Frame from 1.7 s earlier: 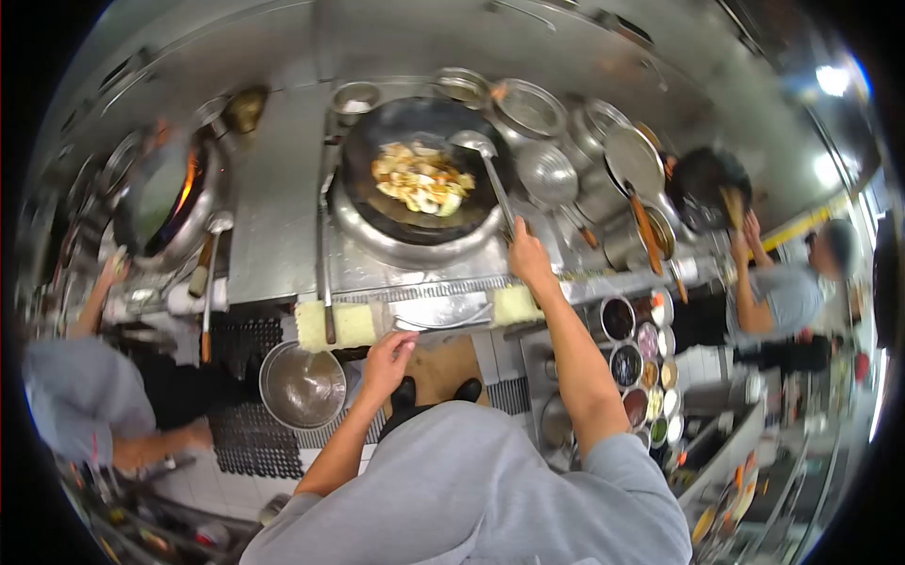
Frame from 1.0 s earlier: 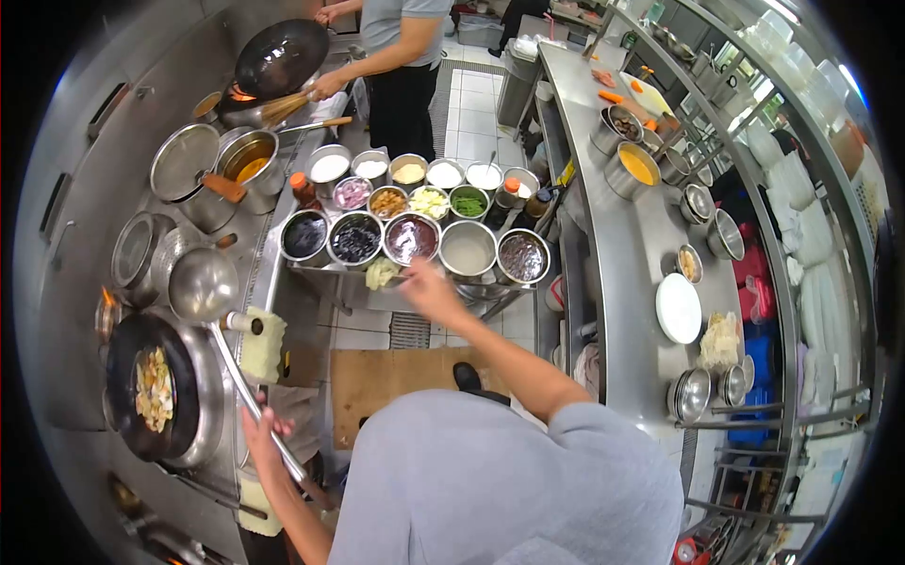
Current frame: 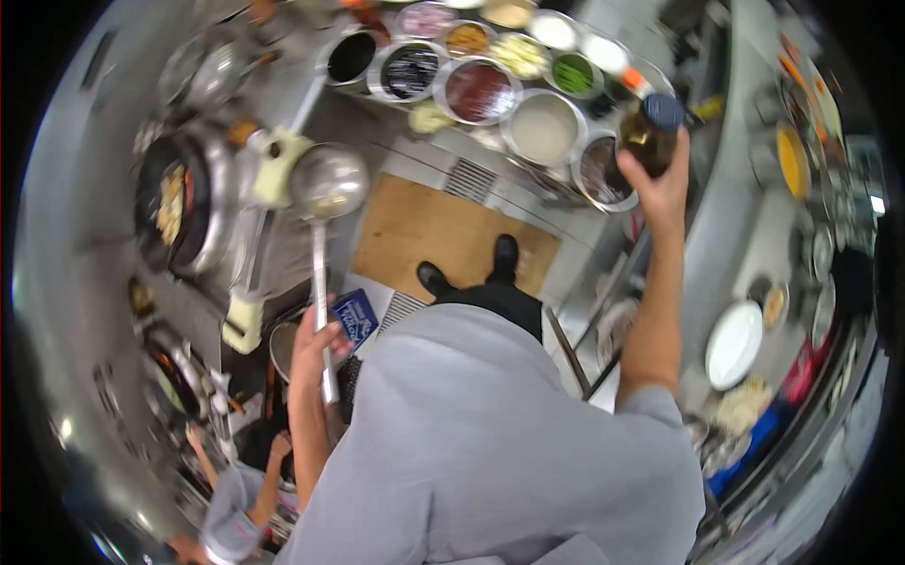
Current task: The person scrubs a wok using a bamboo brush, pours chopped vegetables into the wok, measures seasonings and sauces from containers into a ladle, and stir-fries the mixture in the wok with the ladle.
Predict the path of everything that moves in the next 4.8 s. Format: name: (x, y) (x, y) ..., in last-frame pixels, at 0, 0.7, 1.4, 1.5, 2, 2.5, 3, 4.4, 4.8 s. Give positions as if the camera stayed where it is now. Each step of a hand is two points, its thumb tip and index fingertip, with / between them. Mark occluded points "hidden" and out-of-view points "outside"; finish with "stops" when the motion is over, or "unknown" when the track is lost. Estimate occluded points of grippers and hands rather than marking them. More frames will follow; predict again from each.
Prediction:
long steel ladle: (328, 185) (306, 219) (344, 151) (351, 142) (370, 126) (355, 136) (315, 191) (313, 277) (322, 228)
sauce bottle with dark blue cap: (649, 137) (371, 206) (672, 107) (697, 103) (653, 117) stops
dark bottle with orange cap: (618, 92) (618, 92) (618, 92) (618, 92) (618, 92) (624, 88) (646, 59) (371, 244) (418, 229)
left hand: (337, 325)/(334, 298) (311, 328)/(320, 305) (330, 325)/(340, 287) (342, 317)/(350, 280) (375, 298)/(374, 265) (380, 310)/(373, 277) (349, 349)/(346, 315) (335, 351)/(342, 334) (319, 340)/(332, 316)
right hand: (615, 155)/(654, 114) (364, 234)/(376, 195) (643, 126)/(685, 82) (673, 111)/(713, 90) (641, 113)/(669, 110) (610, 84)/(654, 71) (609, 64)/(670, 35) (382, 266)/(381, 233) (410, 258)/(427, 209)

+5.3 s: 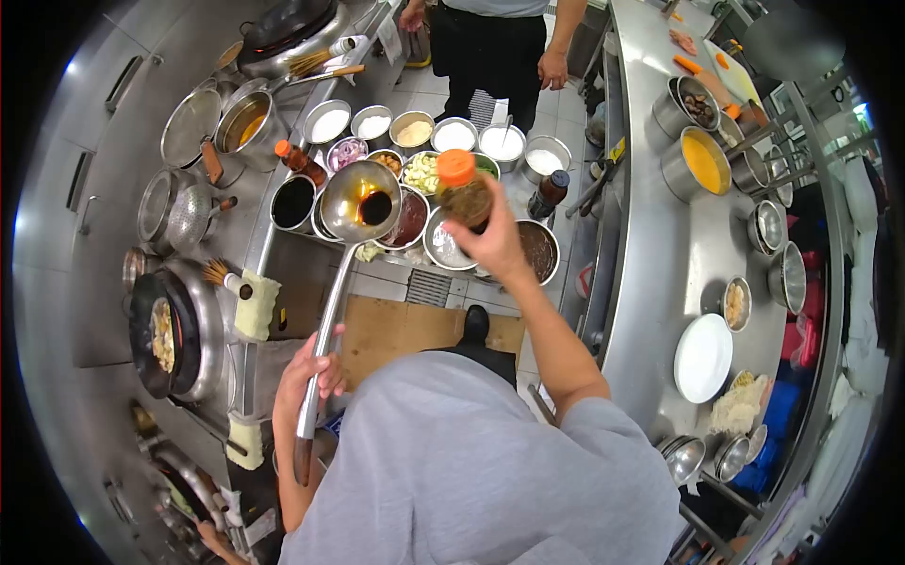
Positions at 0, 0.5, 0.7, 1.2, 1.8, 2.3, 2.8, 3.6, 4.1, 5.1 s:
long steel ladle: (361, 205) (362, 144) (362, 126) (353, 112) (363, 111) (367, 116) (363, 118) (346, 136) (339, 136) (330, 134)
dark bottle with orange cap: (464, 195) (517, 179) stops
small metal spoon: (506, 131) (506, 131) (506, 131) (498, 124) (450, 116) (451, 119) (460, 135) (410, 118) (412, 122) (371, 103)
left hand: (325, 359)/(341, 328) (333, 259)/(343, 245) (322, 234)/(334, 218) (303, 205)/(318, 194) (308, 197)/(324, 186) (316, 199)/(330, 191) (316, 199)/(328, 191) (302, 220)/(313, 209) (298, 218)/(309, 209) (297, 214)/(308, 205)
right hand: (440, 230)/(474, 172) (501, 181)/(527, 161) (508, 136)/(532, 118) (505, 112)/(509, 115) (467, 116)/(467, 117) (465, 119)/(465, 119) (486, 130)/(483, 132) (425, 112)/(425, 113) (426, 116)/(425, 117) (388, 96)/(388, 98)

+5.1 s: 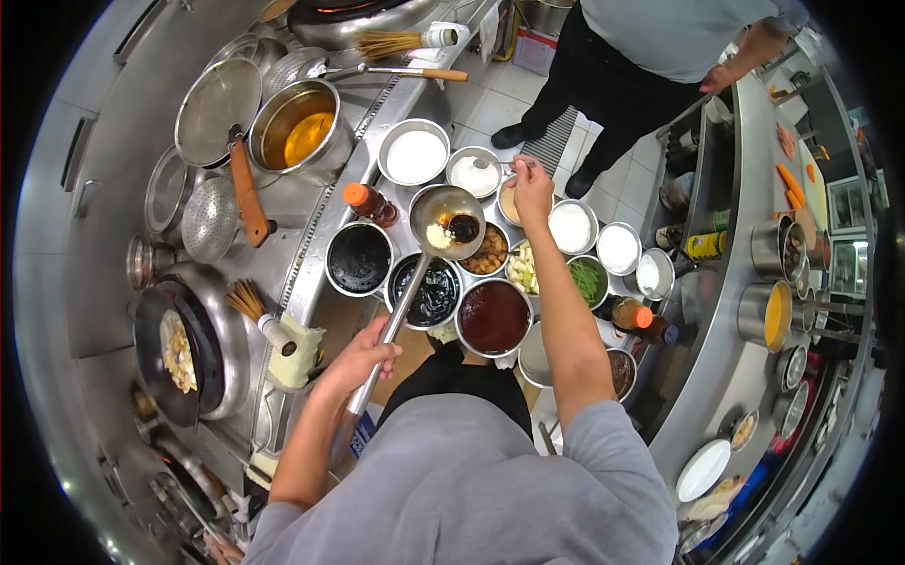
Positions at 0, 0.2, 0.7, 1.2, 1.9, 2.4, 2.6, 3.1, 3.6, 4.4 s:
long steel ladle: (445, 223) (431, 225) (418, 224) (410, 237) (241, 429) (145, 405) (151, 415) (139, 408) stops
small metal spoon: (492, 164) (486, 163) (487, 167) (541, 205) hidden hidden hidden hidden hidden hidden
left hand: (399, 349)/(407, 324) (389, 356)/(395, 330) (387, 346)/(391, 323) (370, 369)/(379, 343) (311, 507)/(305, 478) (264, 486)/(262, 473) (287, 468)/(289, 459) (374, 486)/(376, 484) (344, 473)/(342, 468) (371, 478)/(369, 477)
right hand: (518, 162)/(514, 161) (509, 162)/(505, 160) (527, 171)/(521, 169) (569, 199)/(568, 198) (372, 387)/(361, 379) (223, 427)/(210, 401) (208, 428)/(198, 402) (199, 415)/(186, 390) (203, 417)/(190, 395) (181, 418)/(183, 405)

